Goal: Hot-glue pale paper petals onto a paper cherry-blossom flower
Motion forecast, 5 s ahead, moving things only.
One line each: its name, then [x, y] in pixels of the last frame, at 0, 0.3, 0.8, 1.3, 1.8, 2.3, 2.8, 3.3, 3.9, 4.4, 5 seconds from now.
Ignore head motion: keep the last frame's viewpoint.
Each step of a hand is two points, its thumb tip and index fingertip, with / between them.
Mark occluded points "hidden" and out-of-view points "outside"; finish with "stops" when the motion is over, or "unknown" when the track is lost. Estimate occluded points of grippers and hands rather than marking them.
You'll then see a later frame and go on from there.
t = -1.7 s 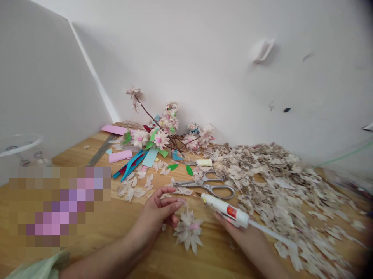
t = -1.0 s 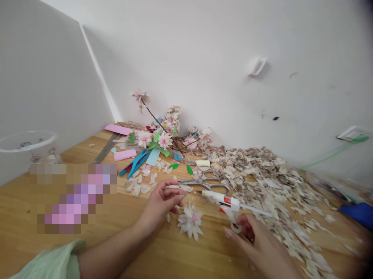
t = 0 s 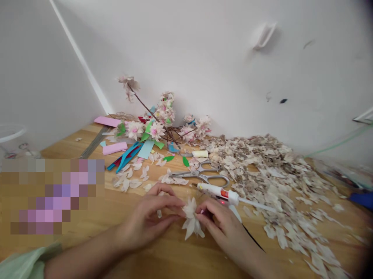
pale paper flower with pink center: [193, 218] [195, 225] [196, 230] [196, 230] [192, 218] [192, 215] [192, 215] [193, 218] [193, 216] stops
left hand: [178, 215]/[187, 204] [183, 223]/[194, 208] [183, 228]/[192, 210] [185, 230]/[190, 212] [171, 221]/[181, 197] [170, 227]/[194, 206] [168, 233]/[192, 206] [170, 232]/[194, 207] [168, 231]/[188, 198] [168, 228]/[190, 196] [164, 205]/[168, 175]
right hand: [198, 213]/[198, 220] [196, 213]/[197, 222] [198, 216]/[200, 226] [197, 217]/[200, 228] [200, 213]/[199, 221] [200, 211]/[199, 218] [201, 210]/[201, 218] [201, 210]/[201, 217] [201, 210]/[201, 217] [201, 210]/[201, 219] [200, 212]/[200, 221]

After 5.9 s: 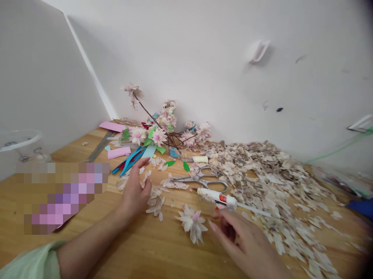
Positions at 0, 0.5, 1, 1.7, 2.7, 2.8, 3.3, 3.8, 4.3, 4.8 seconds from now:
white hot glue gun: [222, 199] [221, 200] [222, 201] [223, 201] [232, 198] [233, 199] [230, 208] [226, 219] stops
pale paper petal: hidden hidden hidden [154, 192] [159, 185] [160, 185] [174, 195] [176, 196] stops
left hand: [148, 176]/[149, 159] [153, 180]/[156, 166] [146, 197]/[167, 186] [141, 192]/[156, 179] [159, 184]/[157, 176] [160, 185]/[158, 177] [174, 196]/[168, 187] [176, 198]/[171, 189] stops
right hand: [212, 224]/[213, 226] [227, 221]/[226, 209] [217, 207]/[217, 209] [216, 210]/[217, 212] [221, 206]/[219, 202] [221, 207]/[217, 203] unknown

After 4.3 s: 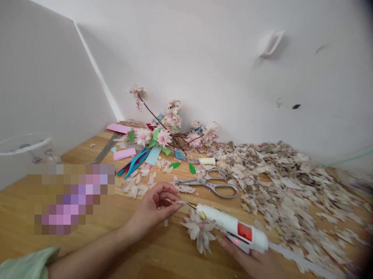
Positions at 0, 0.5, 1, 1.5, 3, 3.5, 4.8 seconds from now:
white hot glue gun: [236, 229] [236, 231] [239, 220] [242, 212] [236, 206] stops
pale paper flower with pink center: [200, 231] [200, 231] [200, 231] [200, 231] [196, 219] [198, 224] [199, 234]
pale paper petal: [182, 202] [182, 202] [182, 204] [182, 205] [172, 189] [182, 211] hidden
left hand: [182, 205]/[176, 194] [182, 204]/[174, 192] [182, 205]/[174, 190] [181, 206]/[174, 192] [170, 193]/[162, 182] [172, 210]/[180, 209] [177, 231]/[197, 240]

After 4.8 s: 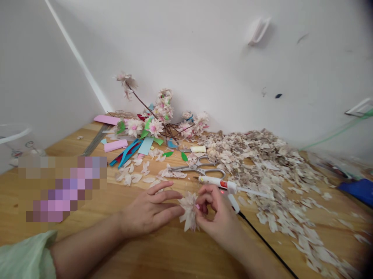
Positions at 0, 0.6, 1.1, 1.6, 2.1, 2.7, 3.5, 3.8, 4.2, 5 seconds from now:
pale paper flower with pink center: [190, 211] [186, 199] [182, 200] [182, 201] [182, 202] [181, 202] [181, 200] [185, 199] [184, 205] [188, 207]
left hand: [170, 210]/[188, 215] [171, 194]/[168, 175] [177, 198]/[171, 181] [178, 199]/[171, 182] [180, 201]/[172, 182] [180, 198]/[171, 182] [178, 201]/[170, 181] [170, 189]/[165, 176] [149, 170]/[144, 159] [148, 193]/[158, 174]
right hand: [196, 208]/[198, 197] [196, 199]/[196, 204] [190, 205]/[188, 209] [190, 206]/[189, 210] [190, 205]/[188, 210] [191, 206]/[188, 211] [190, 204]/[187, 210] [195, 202]/[193, 207] [192, 206]/[188, 202] [244, 230]/[247, 228]

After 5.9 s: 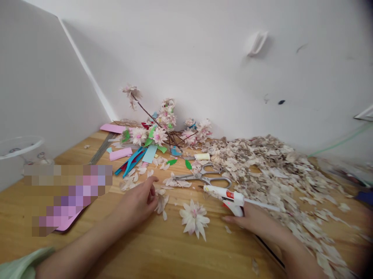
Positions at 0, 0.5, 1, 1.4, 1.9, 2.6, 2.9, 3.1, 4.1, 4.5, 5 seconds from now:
white hot glue gun: [229, 196] [233, 194] [238, 192] [235, 194] [234, 194] [234, 195] [233, 194] [233, 194] [233, 194] [233, 194] [238, 204]
pale paper petal: hidden hidden hidden hidden hidden [160, 204] [160, 204] [160, 204] [165, 200] [167, 199] [177, 203]
left hand: [154, 196]/[159, 184] [150, 189]/[154, 176] [141, 168]/[140, 162] [138, 188]/[149, 179] [134, 184]/[150, 163] [149, 185]/[154, 168] [147, 192]/[156, 181] [152, 190]/[159, 185] [158, 202]/[172, 191] [164, 197]/[169, 188] [175, 203]/[173, 189]
right hand: [224, 216]/[226, 208] [223, 205]/[222, 204] [221, 202]/[221, 203] [220, 206]/[220, 206] [220, 206]/[219, 207] [219, 207]/[220, 208] [219, 207]/[219, 207] [218, 207]/[220, 208] [218, 206]/[220, 207] [219, 206]/[220, 207] [218, 214]/[218, 215]

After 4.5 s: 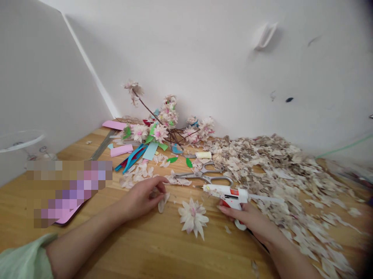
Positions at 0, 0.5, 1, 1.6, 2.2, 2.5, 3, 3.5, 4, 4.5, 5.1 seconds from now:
white hot glue gun: [233, 194] [237, 205] [232, 217] [229, 216] [228, 217] [228, 218] [228, 220] [228, 218] [228, 219] [231, 215] [231, 197]
pale paper petal: [166, 197] [176, 201] [181, 203] [182, 203] [183, 203] [183, 204] [183, 204] [184, 203] [184, 204] [183, 203] [177, 201]
left hand: [162, 194]/[168, 185] [174, 201]/[172, 187] [171, 204]/[181, 201] [169, 207]/[183, 202] [170, 207]/[181, 203] [170, 207]/[181, 202] [171, 207]/[181, 203] [171, 208]/[182, 203] [172, 208]/[181, 204] [174, 207]/[181, 204] [171, 199]/[177, 194]
right hand: [218, 205]/[220, 206] [217, 213]/[217, 214] [215, 229]/[212, 227] [212, 227]/[207, 216] [212, 228]/[203, 216] [212, 228]/[204, 217] [212, 231]/[203, 220] [212, 228]/[204, 219] [211, 229]/[204, 221] [213, 225]/[206, 216] [219, 202]/[218, 199]

